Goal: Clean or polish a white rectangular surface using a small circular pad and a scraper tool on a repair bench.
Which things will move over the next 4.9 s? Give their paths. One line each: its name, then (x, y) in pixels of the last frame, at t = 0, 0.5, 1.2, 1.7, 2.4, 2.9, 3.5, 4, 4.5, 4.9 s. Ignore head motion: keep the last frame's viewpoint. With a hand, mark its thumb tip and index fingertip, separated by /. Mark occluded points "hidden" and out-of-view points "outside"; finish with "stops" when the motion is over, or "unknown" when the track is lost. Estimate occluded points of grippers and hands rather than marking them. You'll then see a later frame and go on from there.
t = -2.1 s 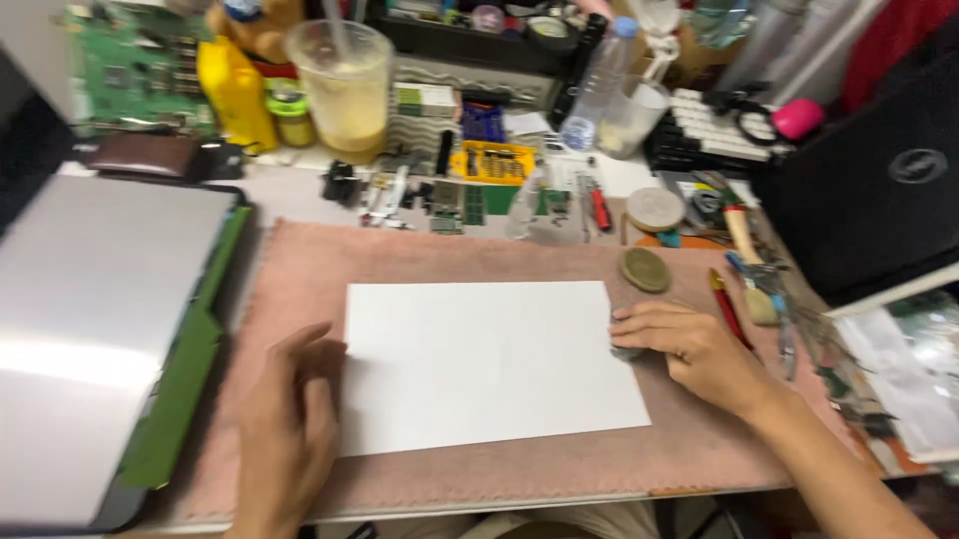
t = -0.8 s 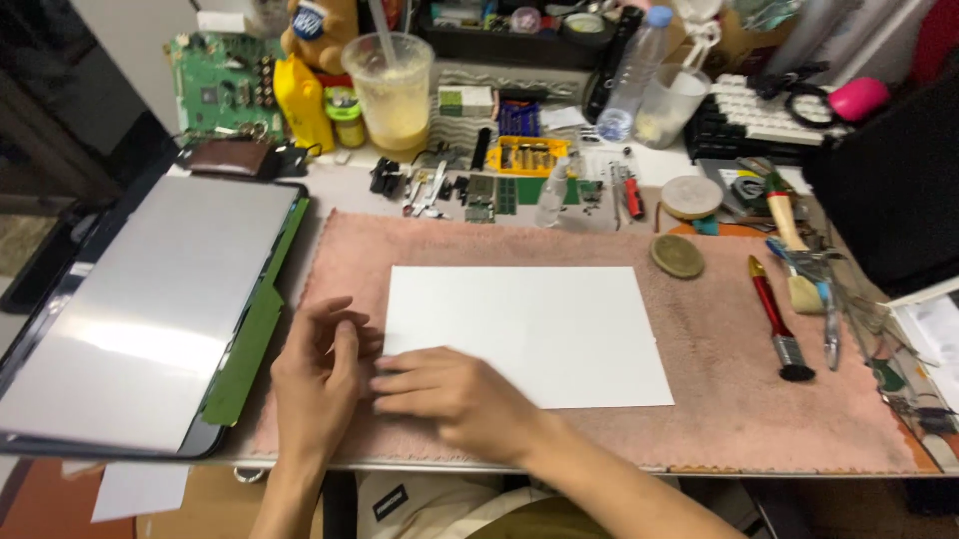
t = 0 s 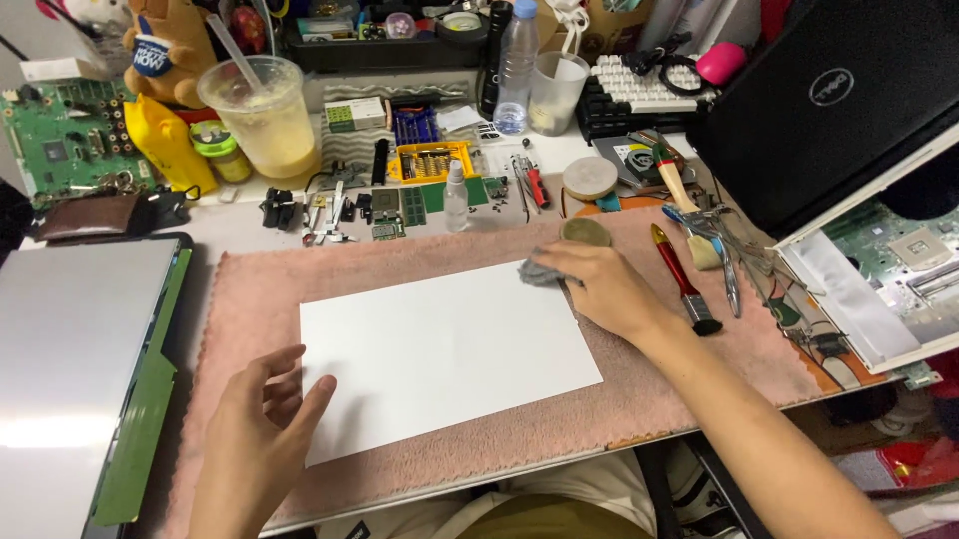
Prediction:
white rectangular sheet: (442, 356) (438, 354) (479, 349) (462, 353) (457, 348) stops
gray cleaning cloth: (541, 271) (668, 217) (656, 229) stops
green and blue scraper card: (608, 204) (608, 204) (608, 204) (608, 204) (623, 213) (475, 359) (418, 358) (421, 348) (348, 311) (323, 312)
whitish round pad: (590, 177) (590, 177) (590, 177) (590, 177) (589, 196) (572, 228) (590, 198) (584, 188) stops
left hand: (328, 383)/(303, 354) (309, 354)/(281, 322) (309, 362)/(321, 332) (342, 361)/(334, 385) (321, 353)/(318, 372) (465, 342)/(475, 333) (416, 325)/(416, 355) (382, 324)/(394, 328) (361, 388)/(328, 366) (338, 379)/(322, 393)
right hand: (573, 280)/(537, 262) (681, 238)/(689, 191) (628, 300)/(617, 266) (629, 213)/(629, 209) (639, 198)/(642, 219) (496, 382)/(500, 362) (575, 215)/(580, 174) (412, 335)/(402, 328) (322, 301)/(341, 310) (325, 316)/(327, 314)

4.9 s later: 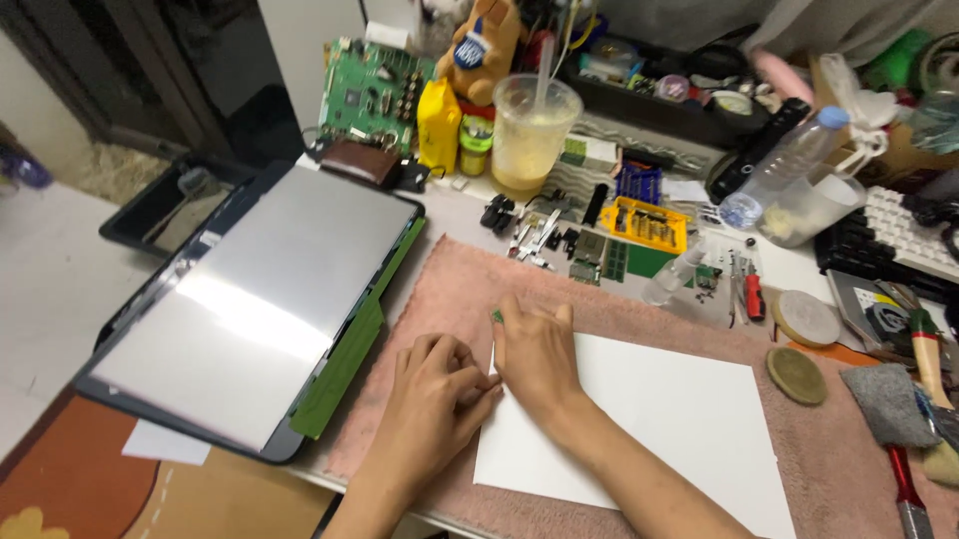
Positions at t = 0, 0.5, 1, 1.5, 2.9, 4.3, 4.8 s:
green and blue scraper card: (498, 319) (561, 348) (719, 383) (772, 365) hidden (519, 391) (629, 417)
left hand: (503, 395)/(482, 400) (500, 394)/(488, 392) (498, 396)/(489, 390) (488, 395)/(491, 384) (491, 411)/(472, 403) (490, 445)/(478, 353) (484, 439)/(468, 344)
right hand: (499, 324)/(503, 324) (570, 337)/(568, 337) (711, 362)/(718, 373) (752, 366)/(765, 369) (563, 351)/(566, 355) (514, 363)/(518, 370) (551, 390)/(530, 379)

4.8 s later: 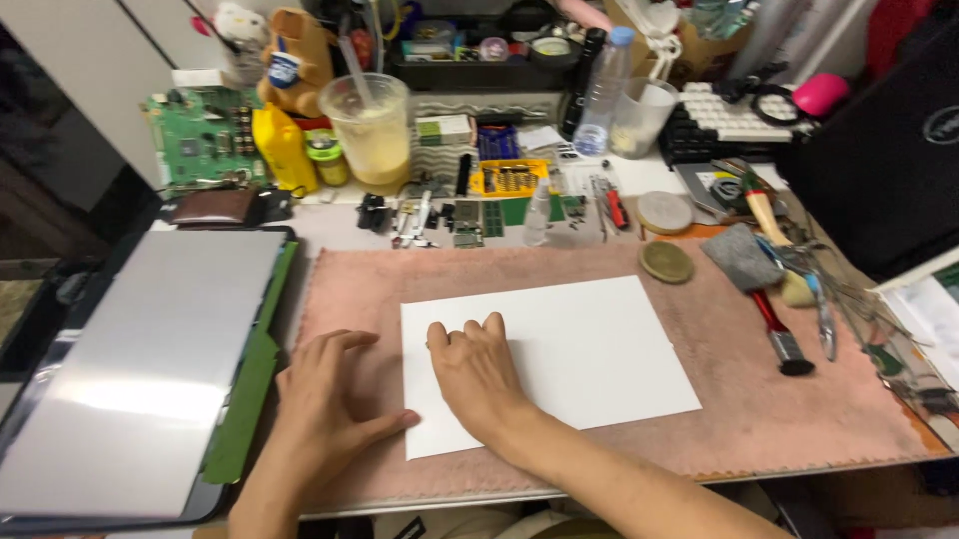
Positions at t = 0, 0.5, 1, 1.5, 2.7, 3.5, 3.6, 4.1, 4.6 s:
green and blue scraper card: (538, 352) (632, 338) (640, 334) (433, 392) (617, 327) (471, 395) (528, 379) (660, 347) (597, 357)
left hand: (414, 423)/(371, 343) (411, 424)/(372, 346) (427, 433)/(408, 329) (414, 442)/(391, 340) (389, 378)/(390, 373) (383, 378)/(383, 359) (384, 378)/(383, 354) (408, 403)/(391, 351) (411, 383)/(414, 344)
right hand: (468, 356)/(445, 354) (619, 321)/(633, 329) (630, 316)/(642, 319) (413, 374)/(422, 374) (607, 317)/(620, 317) (464, 384)/(476, 397) (520, 366)/(530, 381) (650, 333)/(661, 328) (583, 341)/(575, 336)

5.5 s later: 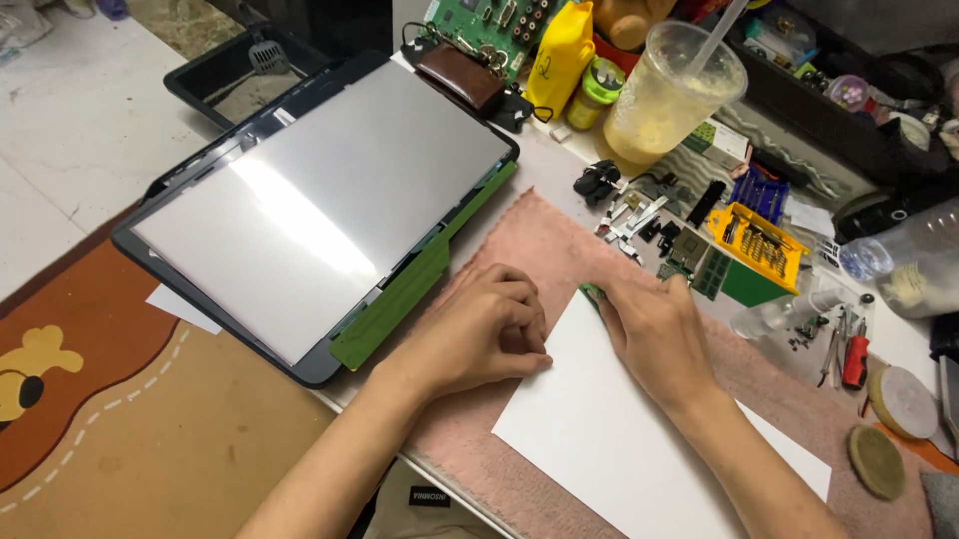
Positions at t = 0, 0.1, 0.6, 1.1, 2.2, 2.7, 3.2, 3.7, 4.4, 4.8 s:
green and blue scraper card: (593, 296) (588, 301) (593, 296) (579, 319) (559, 351) (562, 345) (536, 384) (511, 434) (598, 311) (565, 364)
left hand: (542, 367)/(532, 361) (542, 369)/(533, 361) (547, 371)/(551, 320) (551, 376)/(577, 275) (554, 383)/(578, 260) (531, 341)/(579, 279) (551, 325)/(582, 319) (566, 328)/(586, 324) (572, 334)/(583, 327) (563, 352)/(580, 329)
right hand: (595, 300)/(599, 299) (597, 305)/(597, 306) (599, 303)/(594, 302) (583, 325)/(582, 319) (573, 349)/(571, 346) (563, 358)/(557, 351) (535, 395)/(539, 403) (537, 417)/(544, 441) (609, 320)/(600, 313) (571, 370)/(581, 379)

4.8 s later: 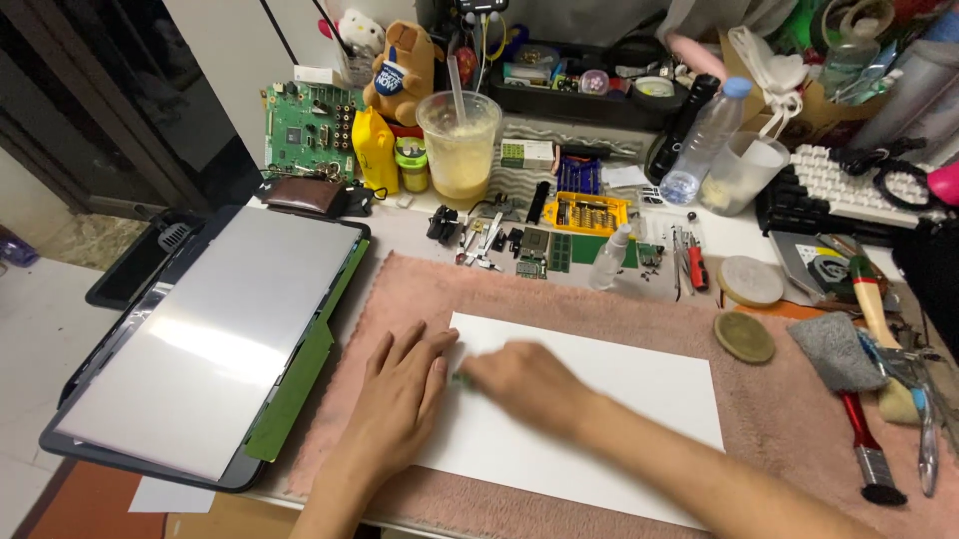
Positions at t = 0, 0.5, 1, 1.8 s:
green and blue scraper card: (462, 377) (482, 331) (467, 475) (493, 390)
left hand: (440, 368)/(456, 343) (454, 370)/(461, 343) (460, 375)/(462, 339) (470, 379)/(476, 335)
right hand: (469, 379)/(479, 382) (485, 343)/(494, 340) (485, 450)/(485, 460) (497, 392)/(506, 390)

